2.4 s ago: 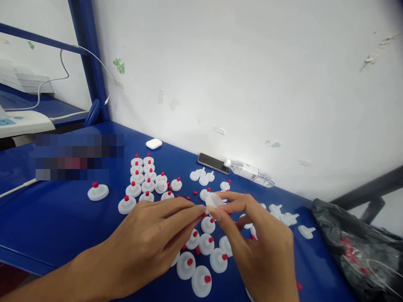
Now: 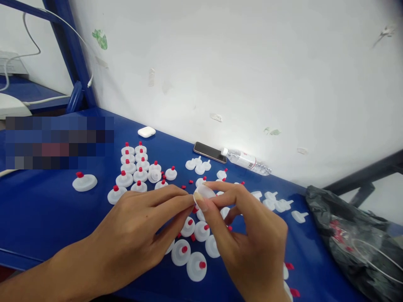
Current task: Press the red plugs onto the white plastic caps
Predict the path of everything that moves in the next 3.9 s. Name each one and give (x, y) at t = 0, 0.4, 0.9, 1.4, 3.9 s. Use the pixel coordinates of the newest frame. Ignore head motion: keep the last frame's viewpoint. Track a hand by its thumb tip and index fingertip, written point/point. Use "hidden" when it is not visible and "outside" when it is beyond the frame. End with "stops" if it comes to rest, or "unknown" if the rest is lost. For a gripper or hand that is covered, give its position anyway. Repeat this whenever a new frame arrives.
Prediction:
right hand: (206, 189)/(210, 209) (206, 190)/(209, 208) (206, 189)/(210, 210) (212, 193)/(218, 220) unknown

